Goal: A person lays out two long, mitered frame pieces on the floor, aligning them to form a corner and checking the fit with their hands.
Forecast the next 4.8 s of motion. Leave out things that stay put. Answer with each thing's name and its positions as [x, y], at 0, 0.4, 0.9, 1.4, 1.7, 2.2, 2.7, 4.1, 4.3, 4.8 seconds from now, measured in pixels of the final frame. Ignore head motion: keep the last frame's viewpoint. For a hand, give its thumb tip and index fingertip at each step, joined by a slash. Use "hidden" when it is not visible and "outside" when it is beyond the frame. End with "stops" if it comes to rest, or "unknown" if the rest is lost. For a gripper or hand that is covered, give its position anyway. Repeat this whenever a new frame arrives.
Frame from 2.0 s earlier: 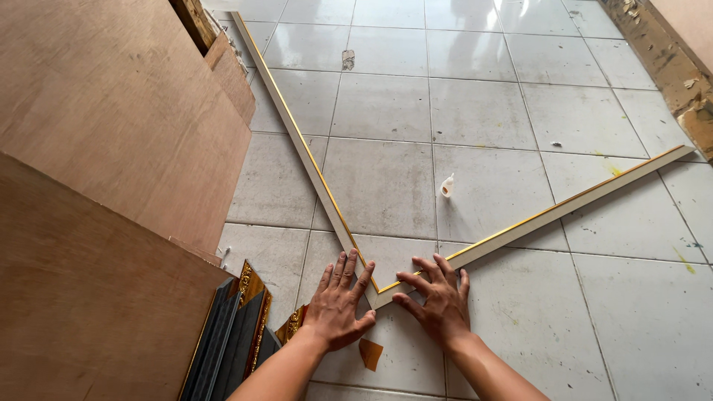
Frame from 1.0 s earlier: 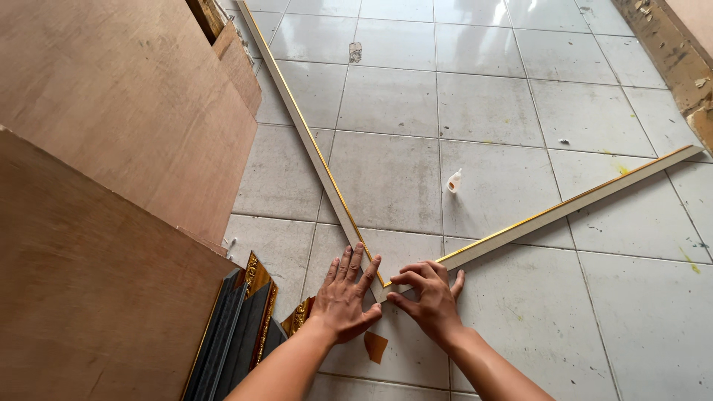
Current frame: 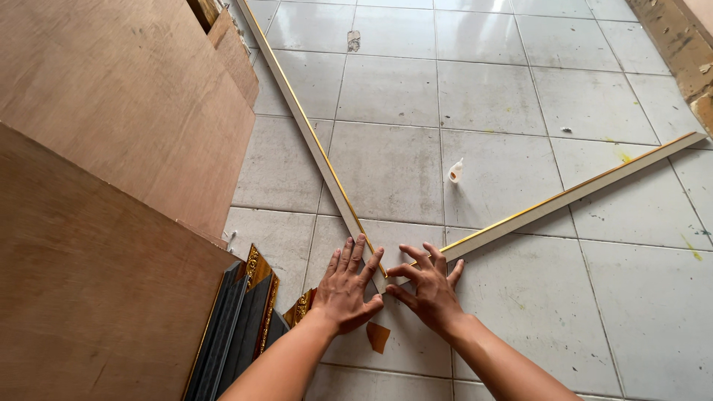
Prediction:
small white glue bottle: [456, 172] [456, 172] [456, 172] [456, 172] [459, 162] [439, 172] [404, 276] [398, 296] stops
right hand: [385, 290]/[387, 280] [423, 223]/[442, 205] [424, 181]/[444, 176] [468, 169]/[473, 178] [450, 160]/[464, 173] [430, 179]/[440, 183] [402, 285]/[403, 275] [402, 303]/[414, 312] stops

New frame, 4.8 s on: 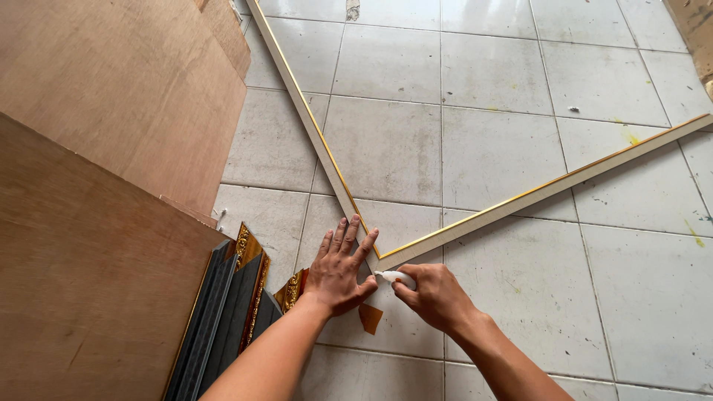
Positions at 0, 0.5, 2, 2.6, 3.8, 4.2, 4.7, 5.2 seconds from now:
long white and gold frame piece: [303, 111] [303, 112] [300, 110] [300, 108] [298, 108] [295, 90] stops
small white glue bottle: [397, 277] [396, 277] [411, 215] [406, 209] [406, 209] [471, 220] [558, 272] [567, 274]
left hand: [375, 281]/[377, 230] [375, 280]/[377, 230] [370, 280]/[375, 229] [369, 278]/[376, 229] [369, 271]/[364, 223] [397, 259]/[397, 222] [439, 252]/[447, 211] [440, 236]/[451, 217]
right hand: [400, 284]/[418, 291] [399, 283]/[419, 291] [404, 220]/[418, 200] [373, 262]/[390, 219] [411, 220]/[436, 206] [461, 218]/[462, 218] [540, 273]/[551, 265] [484, 230]/[495, 228]

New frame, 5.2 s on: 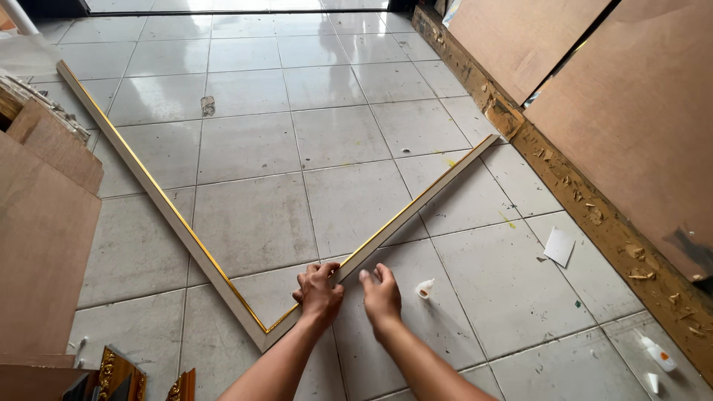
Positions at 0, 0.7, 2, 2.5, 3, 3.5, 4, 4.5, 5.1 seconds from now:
long white and gold frame piece: [158, 196] [148, 214] [145, 182] [290, 150] [349, 148] [355, 155] [367, 147] [389, 126] [422, 108]
shorter white and gold frame piece: [399, 219] [404, 156] [248, 140] [318, 106] [170, 137] [152, 199] [195, 266] [280, 264] [362, 254]
small white glue bottle: [424, 290] [424, 290] [424, 290] [424, 290] [424, 290] [431, 288] [437, 287] [484, 256] [522, 246]
left hand: [334, 290]/[340, 269] [320, 282]/[316, 261] [262, 306]/[238, 289] [357, 281]/[344, 259] [360, 274]/[346, 257] [351, 280]/[336, 268] [360, 281]/[342, 273] [397, 259]/[382, 253] [439, 239]/[424, 236]
right hand: [364, 273]/[377, 267] [354, 241]/[352, 230] [245, 274]/[241, 277] [329, 274]/[320, 258] [367, 260]/[377, 248] [418, 237]/[415, 228] [428, 293]/[430, 274] [479, 258]/[475, 248] [517, 247]/[513, 240]

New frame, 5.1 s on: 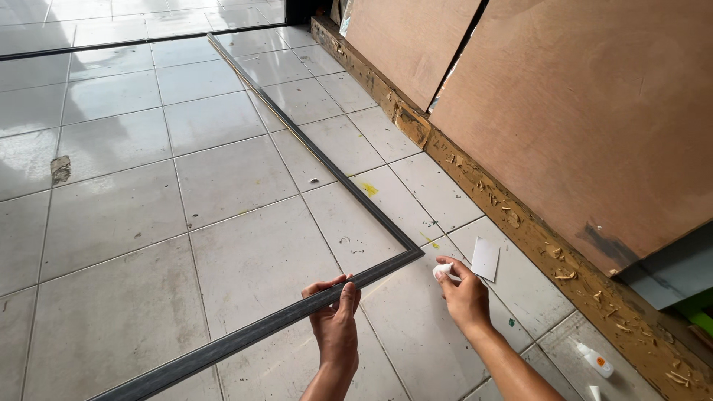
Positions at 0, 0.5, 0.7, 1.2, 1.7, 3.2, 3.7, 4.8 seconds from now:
long white and gold frame piece: [301, 136] [323, 144] [340, 151] [369, 155] [350, 130] [363, 156] stops
shorter white and gold frame piece: [251, 334] [239, 365] [252, 362] [272, 343] [277, 335] [273, 343] stops
small white glue bottle: [443, 272] [435, 270] [438, 274] [451, 271] [470, 289] [455, 278] stops
left hand: [348, 287]/[331, 286] [355, 315]/[336, 315] [361, 314]/[342, 312] [366, 305]/[348, 303] [351, 300]/[357, 311] [426, 296]/[428, 263] stops
right hand: [439, 272]/[435, 263] [430, 271]/[426, 260] [431, 272]/[427, 260] [444, 274]/[441, 260] [465, 292]/[458, 280] [454, 290]/[450, 278] [450, 290]/[446, 277] [453, 291]/[448, 282]

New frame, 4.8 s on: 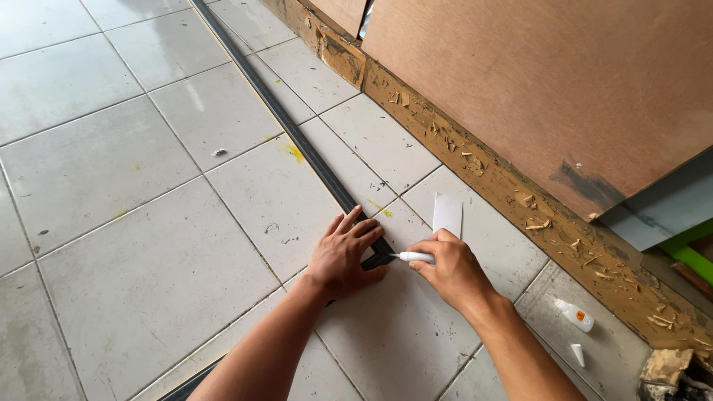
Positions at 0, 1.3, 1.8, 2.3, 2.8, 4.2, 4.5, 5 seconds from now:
long white and gold frame piece: [277, 114] [276, 103] [283, 106] [289, 106] [259, 97] outside outside outside
shorter white and gold frame piece: [200, 379] [212, 370] [212, 373] [221, 368] hidden hidden hidden hidden
small white glue bottle: [416, 257] [491, 248] stops
left hand: [384, 271]/[382, 233] [385, 272]/[384, 232] [387, 274]/[386, 234] [388, 274]/[389, 234] [355, 278]/[349, 223] outside/[71, 378] outside outside
right hand: [415, 262]/[409, 252] [481, 251]/[493, 242] [397, 251]/[412, 236] [394, 250]/[403, 236] [373, 266]/[367, 270] outside outside unknown

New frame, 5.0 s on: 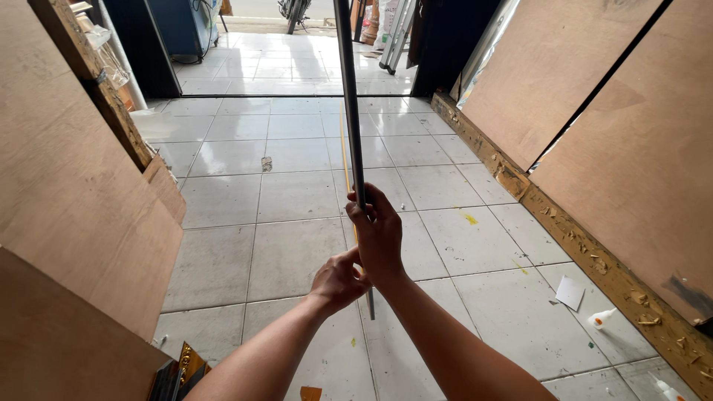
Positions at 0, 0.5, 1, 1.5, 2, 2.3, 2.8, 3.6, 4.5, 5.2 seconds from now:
long white and gold frame piece: [346, 184] [310, 182] [327, 182] [292, 187] [297, 189] [294, 192] [244, 188] [251, 179] stops
shorter white and gold frame piece: [352, 111] [379, 132] [463, 152] [467, 191] [464, 243] [469, 245] [410, 249] [390, 243] stops
dark-backed frame molding strip: hidden hidden hidden hidden hidden hidden hidden hidden outside [257, 309]
left hand: [374, 276]/[372, 270] [352, 259]/[351, 241] [328, 279]/[327, 265] [291, 314]/[300, 292] [287, 330]/[297, 303] [305, 327]/[303, 302] [258, 312]/[256, 300] [268, 315]/[273, 299] outside [263, 329]/[254, 329]
right hand: [351, 204]/[356, 185] [358, 176]/[367, 163] [430, 186]/[437, 173] [423, 220]/[429, 212] [438, 258]/[441, 254] [430, 263]/[432, 263] [388, 271]/[386, 273] [331, 296]/[328, 295] outside [269, 269]/[268, 273]

